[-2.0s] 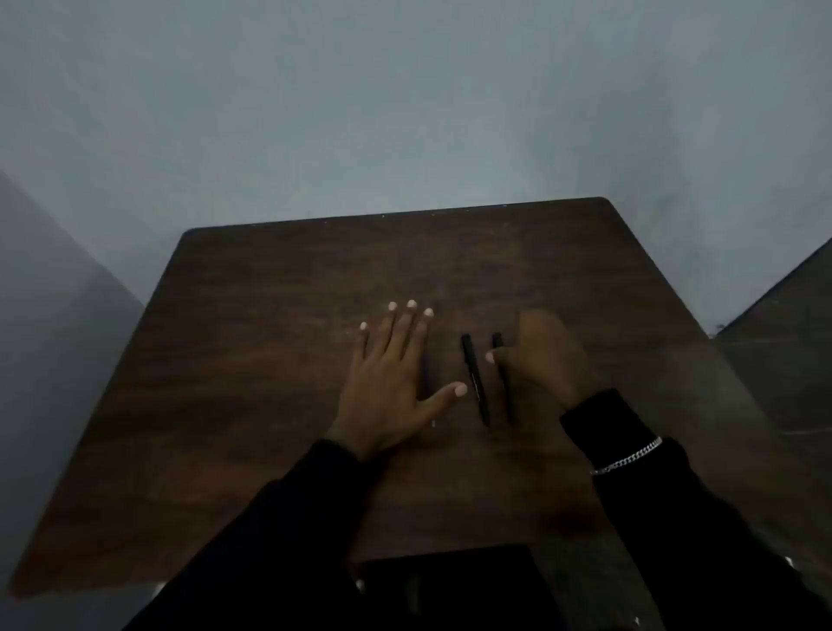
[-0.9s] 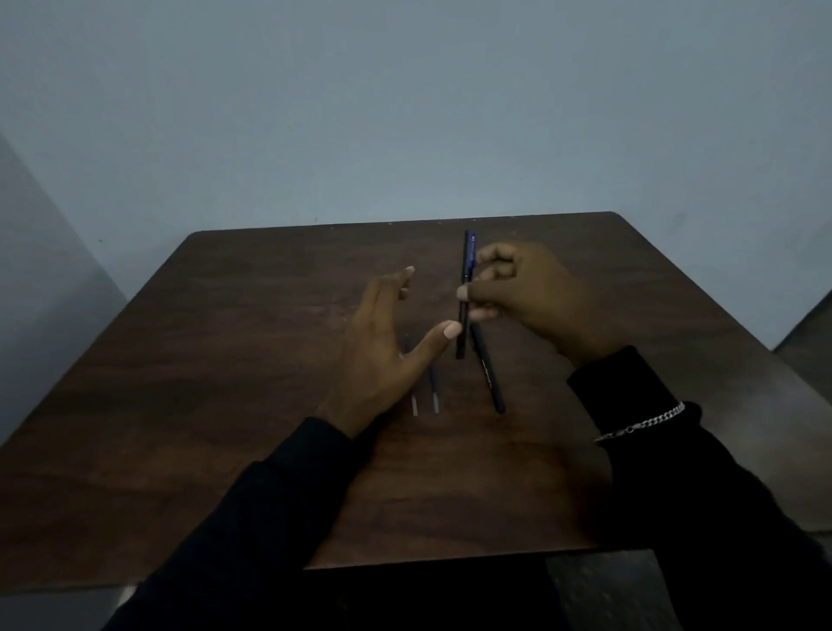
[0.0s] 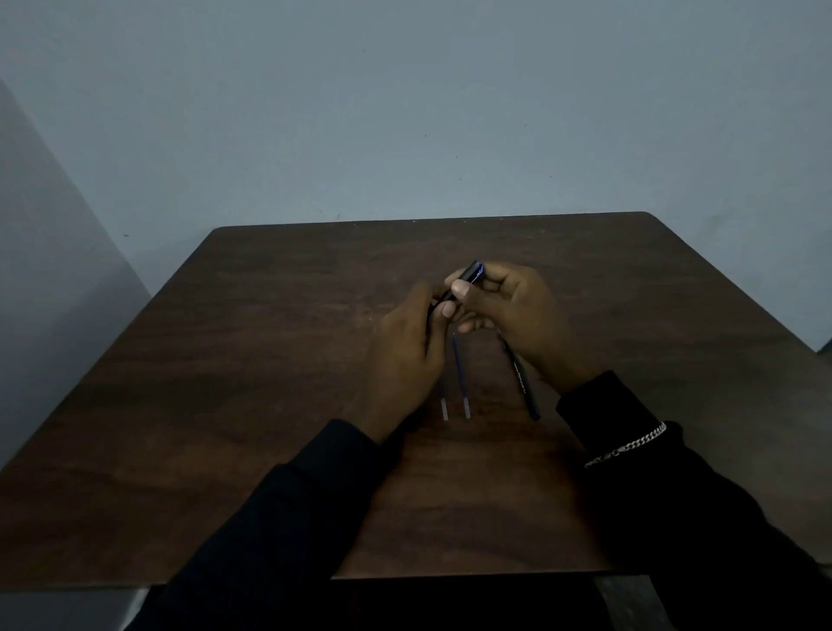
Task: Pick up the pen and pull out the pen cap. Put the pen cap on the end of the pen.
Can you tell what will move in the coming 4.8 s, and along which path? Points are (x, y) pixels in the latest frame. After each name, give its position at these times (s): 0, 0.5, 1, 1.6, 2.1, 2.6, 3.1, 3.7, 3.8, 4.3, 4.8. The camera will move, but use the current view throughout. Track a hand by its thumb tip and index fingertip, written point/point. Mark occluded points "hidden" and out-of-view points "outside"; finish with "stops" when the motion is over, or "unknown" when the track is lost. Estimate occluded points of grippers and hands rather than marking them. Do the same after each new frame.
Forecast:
black pen barrel: (434, 312) (430, 329) (441, 324) (424, 318) (424, 313) (423, 314) (423, 314) (447, 331) (451, 338) (463, 340) (453, 343)
black pen cap with blue clip: (471, 275) (471, 278) (486, 273) (554, 315) (549, 340) (550, 341) (551, 341) hidden hidden hidden hidden
black and blue pen tip section: hidden hidden hidden (446, 285) (442, 285) (441, 286) (444, 286) (478, 314) (480, 322) (485, 327) (494, 318)
left hand: (442, 301)/(445, 301) (439, 304)/(449, 284) (453, 306)/(454, 307) (434, 296)/(438, 326) (424, 295)/(436, 313) (425, 297)/(437, 314) (426, 298)/(441, 316) (460, 322)/(461, 326) (465, 329)/(464, 330) (471, 334)/(469, 336) (465, 328)/(456, 350)
right hand: (458, 286)/(449, 281) (460, 287)/(452, 283) (476, 280)/(469, 277) (549, 318)/(553, 314) (546, 337)/(551, 334) (553, 332)/(553, 335) (563, 314)/(557, 324) (494, 290)/(499, 313) (487, 298)/(499, 325) (487, 302)/(491, 338) (488, 316)/(487, 325)

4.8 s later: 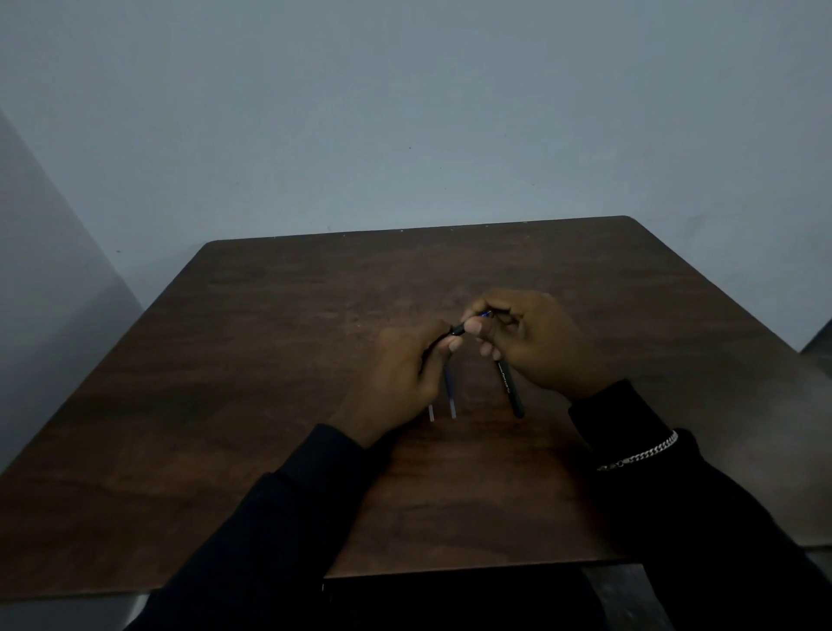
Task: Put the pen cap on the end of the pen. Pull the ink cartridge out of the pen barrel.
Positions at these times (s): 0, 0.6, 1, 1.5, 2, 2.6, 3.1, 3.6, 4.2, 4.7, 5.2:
black pen barrel: (435, 345) (434, 346) (432, 346) (433, 347) (433, 347) (432, 346) (432, 346) (428, 342) (421, 338) stops
black and blue pen tip section: (476, 320) (466, 328) (473, 323) (464, 331) (473, 323) (473, 323) (470, 322) (484, 300) (529, 270) (561, 318) (551, 331)
left hand: (448, 331)/(441, 352) (451, 335)/(451, 342) (450, 334)/(447, 350) (451, 336)/(457, 333) (453, 334)/(455, 342) (452, 334)/(449, 351) (452, 334)/(450, 352) (450, 329)/(453, 337) (435, 321)/(437, 338) stops
right hand: (470, 319)/(470, 327) (463, 312)/(469, 329) (469, 324)/(465, 324) (460, 313)/(473, 336) (475, 336)/(462, 313) (475, 332)/(461, 313) (468, 335)/(461, 315) (481, 307)/(475, 297) (531, 267)/(521, 249) (553, 314)/(560, 317) (547, 334)/(553, 337)

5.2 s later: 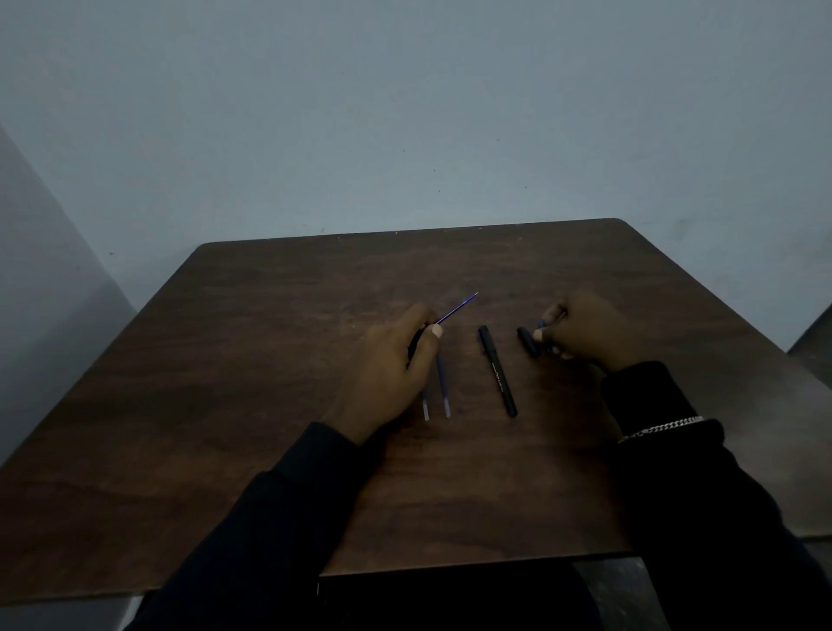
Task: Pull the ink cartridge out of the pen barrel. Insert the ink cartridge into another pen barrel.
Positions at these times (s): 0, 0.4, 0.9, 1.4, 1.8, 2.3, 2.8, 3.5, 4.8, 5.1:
black pen barrel: (416, 338) (417, 340) (415, 339) (415, 338) (419, 341) (418, 342) (303, 319) (292, 311) (346, 321) (356, 321)
blue ink cartridge: (456, 308) (456, 310) (453, 310) (451, 307) (455, 310) (452, 309) (378, 304) (325, 367) (341, 363) (341, 363)
blue ink cartridge: (443, 379) (443, 379) (443, 379) (443, 379) (443, 379) (443, 379) (443, 379) (443, 379) (450, 393) (441, 347)
left hand: (433, 321)/(431, 338) (435, 325)/(431, 339) (435, 323)/(433, 339) (431, 321)/(429, 337) (437, 324)/(436, 339) (438, 326)/(440, 337) (321, 298)/(332, 319) (303, 293)/(317, 309) (344, 317)/(363, 341) (351, 317)/(370, 341)
right hand: (540, 334)/(546, 336) (543, 332)/(549, 338) (550, 323)/(554, 335) (541, 290)/(530, 291) (466, 315)/(460, 304) (458, 314)/(455, 309) (423, 269)/(416, 274) (346, 336)/(353, 329) (430, 355)/(429, 353) (432, 323)/(444, 333)

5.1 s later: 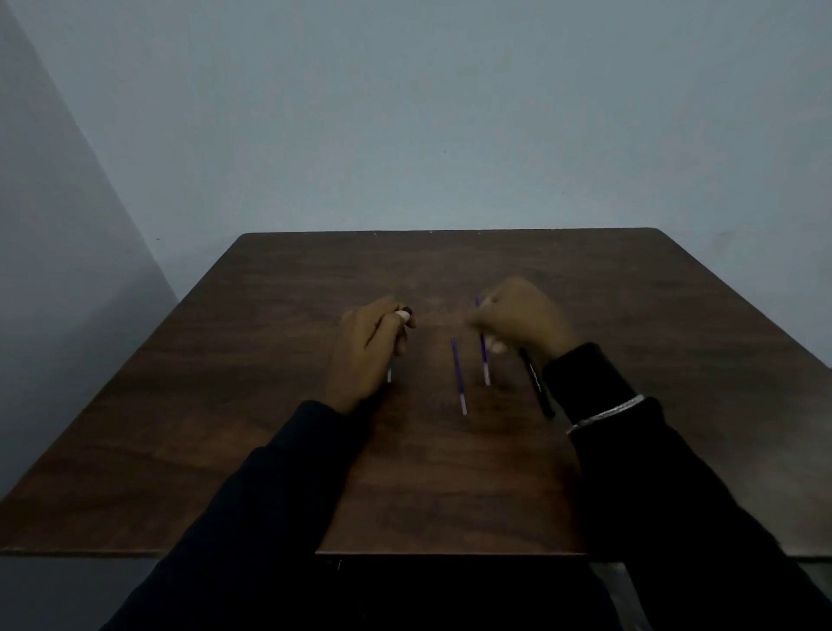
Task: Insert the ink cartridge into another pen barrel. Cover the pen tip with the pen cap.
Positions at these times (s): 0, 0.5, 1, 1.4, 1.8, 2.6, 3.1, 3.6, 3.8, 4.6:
black pen barrel: (400, 314) (412, 330) (416, 331) (416, 330) (420, 331) (451, 307) (458, 324) stops
black and blue pen tip section: (577, 345) (577, 345) (577, 345) (577, 345) (577, 345) (577, 345) (577, 345) (578, 343) (578, 343) (565, 293)
blue ink cartridge: (484, 343) (489, 278) (481, 281) (458, 302) (456, 307) (491, 278) (500, 296) stops
left hand: (395, 310)/(412, 334) (427, 321)/(438, 333) (435, 323)/(445, 337) (435, 322)/(441, 336) (437, 323)/(436, 345) (471, 292)/(466, 316) (476, 307)/(466, 334) (479, 310)/(470, 338) stops
right hand: (472, 320)/(484, 331) (493, 272)/(496, 253) (482, 278)/(490, 247) (465, 293)/(457, 292) (458, 305)/(451, 297) (499, 277)/(494, 271) (586, 329)/(585, 332) (581, 336)/(580, 338) (576, 336)/(580, 344) (564, 286)/(559, 293)

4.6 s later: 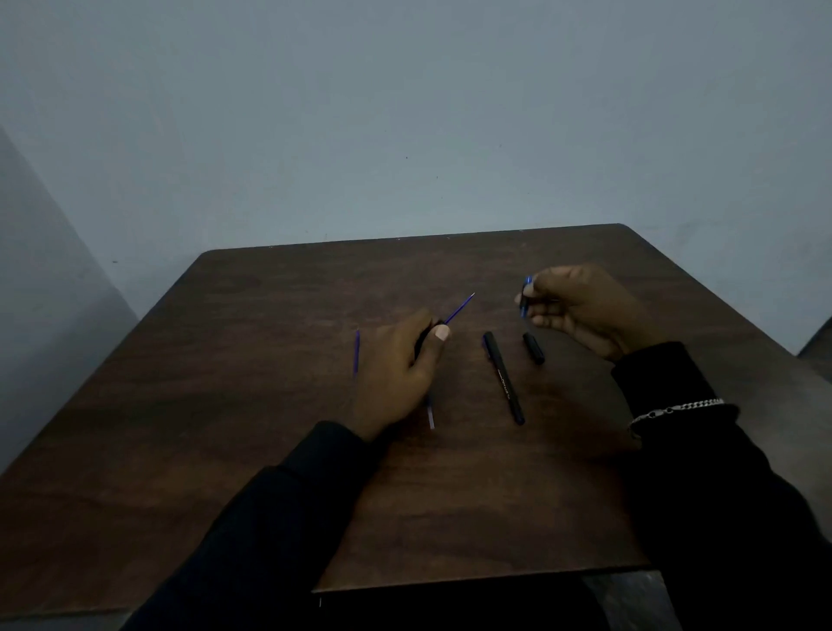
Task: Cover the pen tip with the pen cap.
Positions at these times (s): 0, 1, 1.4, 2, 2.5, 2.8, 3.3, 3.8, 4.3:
black and blue pen tip section: (526, 297) (485, 287) (464, 310) (463, 315) (462, 328) (461, 322) (461, 326) (468, 321) (467, 318)
left hand: (442, 321)/(435, 345) (448, 326)/(445, 350) (445, 328)/(443, 349) (444, 329)/(438, 346) (448, 333)/(444, 351) (448, 330)/(446, 347) (447, 331)/(455, 329) (447, 332)/(455, 332) (447, 331)/(450, 334)
right hand: (527, 289)/(521, 297) (491, 286)/(487, 280) (469, 310)/(467, 302) (469, 314)/(468, 309) (465, 304)/(484, 334) (465, 292)/(479, 338) (454, 307)/(479, 340) (452, 318)/(470, 332) (452, 314)/(462, 324)

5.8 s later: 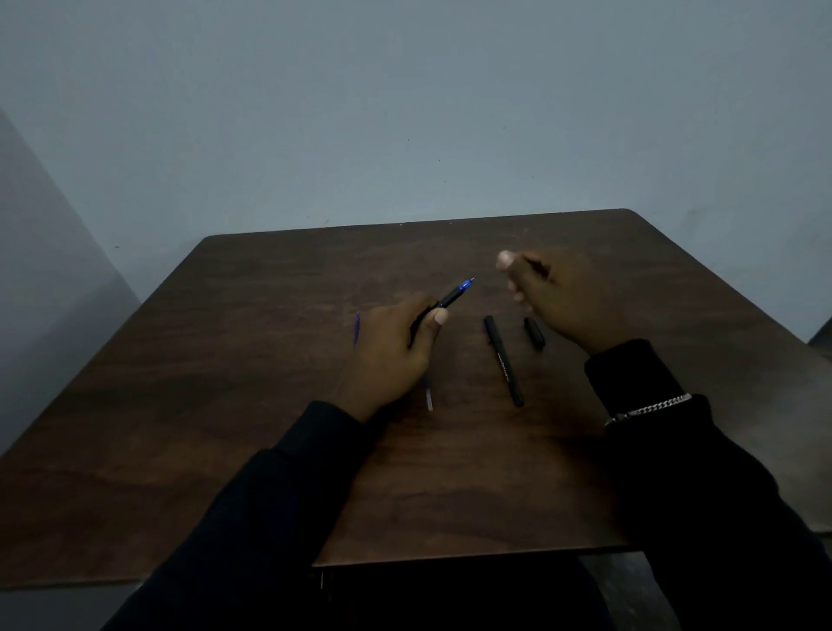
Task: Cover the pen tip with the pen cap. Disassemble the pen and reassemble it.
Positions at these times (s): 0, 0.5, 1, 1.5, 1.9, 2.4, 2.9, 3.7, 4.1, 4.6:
black pen barrel: (420, 321) (419, 318) (420, 320) (420, 321) (420, 320) (418, 325) (432, 317) (537, 348) (541, 370) (540, 366)
black pen cap with blue clip: (534, 333) (530, 328) (504, 259) (488, 265) (458, 291) (455, 295) (467, 283) (532, 294) (538, 318) (534, 321)
left hand: (440, 305)/(431, 329) (436, 304)/(429, 330) (441, 306)/(437, 328) (440, 305)/(434, 327) (439, 308)/(433, 325) (438, 313)/(433, 329) (451, 304)/(456, 320) (539, 322)/(534, 327) (537, 326)/(529, 329) (527, 327)/(517, 331)
right hand: (503, 254)/(507, 283) (528, 330)/(536, 327) (508, 260)/(509, 240) (492, 267)/(498, 252) (470, 286)/(474, 276) (471, 290)/(471, 284) (480, 271)/(479, 263) (524, 304)/(531, 290) (544, 318)/(543, 330) (534, 320)/(537, 329)

